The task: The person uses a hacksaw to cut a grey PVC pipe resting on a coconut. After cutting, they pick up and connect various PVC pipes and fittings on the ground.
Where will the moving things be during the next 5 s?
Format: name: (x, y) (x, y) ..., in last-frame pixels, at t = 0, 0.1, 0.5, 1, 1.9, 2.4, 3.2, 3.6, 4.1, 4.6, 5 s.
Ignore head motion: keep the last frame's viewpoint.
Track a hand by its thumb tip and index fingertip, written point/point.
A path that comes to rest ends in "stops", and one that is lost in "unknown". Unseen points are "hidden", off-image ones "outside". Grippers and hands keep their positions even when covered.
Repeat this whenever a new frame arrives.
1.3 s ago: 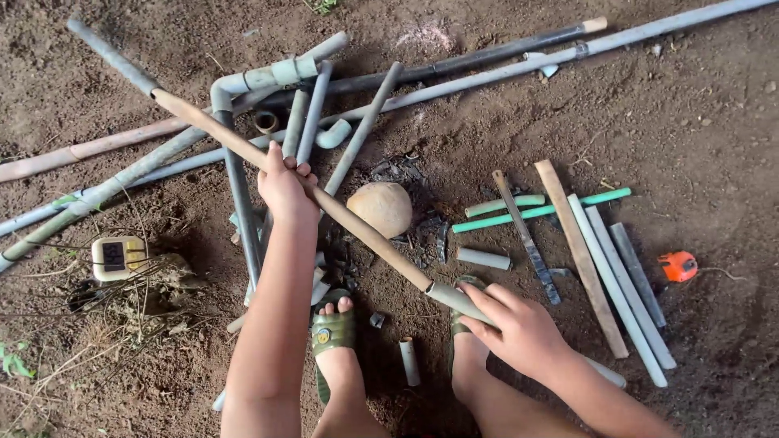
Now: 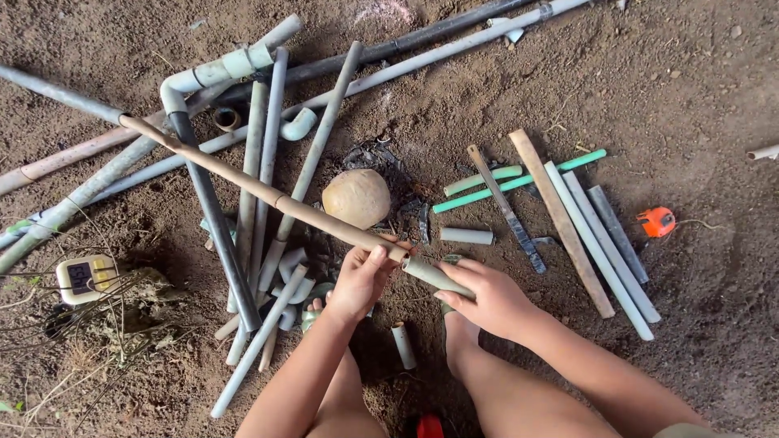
long bamboo stick with grey PVC pipe ends: (279, 200) (279, 199) (278, 202) (285, 211) (282, 211) (282, 217) (279, 210) (265, 212) (271, 215) (282, 214) (326, 182)
left hand: (383, 247)/(398, 238) (385, 245)/(398, 239) (392, 246)/(403, 246) (397, 254)/(400, 257) (301, 195)/(315, 221) (321, 208)/(320, 236) (325, 205)/(322, 226) (311, 205)/(310, 230) (317, 207)/(314, 233) (319, 210)/(324, 235) (335, 212)/(348, 214)
right hand: (438, 292)/(436, 263) (437, 294)/(432, 266) (437, 293)/(436, 266) (425, 287)/(424, 266) (417, 291)/(429, 283) (433, 304)/(439, 325) (428, 306)/(436, 317) (419, 299)/(428, 286) (417, 299)/(432, 279) (429, 292)/(440, 289) (447, 261)/(470, 247)

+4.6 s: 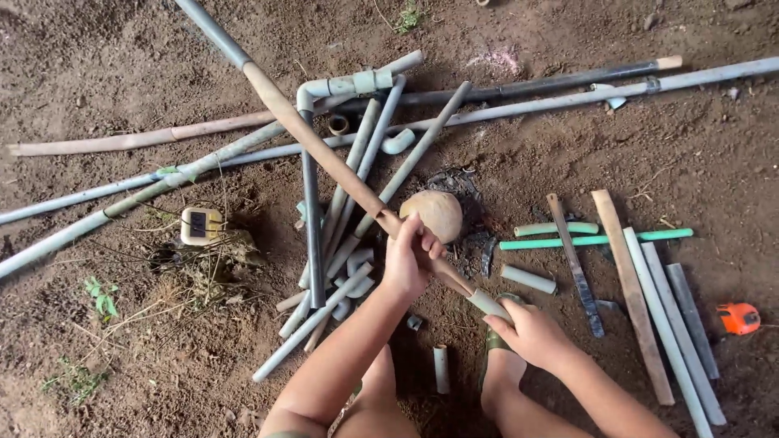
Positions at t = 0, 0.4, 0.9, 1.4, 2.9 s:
long bamboo stick with grey PVC pipe ends: (380, 212) (420, 196) (508, 167) (568, 172) (388, 204)
left hand: (420, 215)/(418, 237) (425, 222)/(430, 229) (411, 245)/(422, 258) (396, 247)/(406, 255) (431, 207)/(423, 234)
right hand: (489, 320)/(499, 321) (513, 296)/(539, 289) (597, 285)/(625, 282) (627, 294)/(655, 292) (498, 319)/(498, 312)

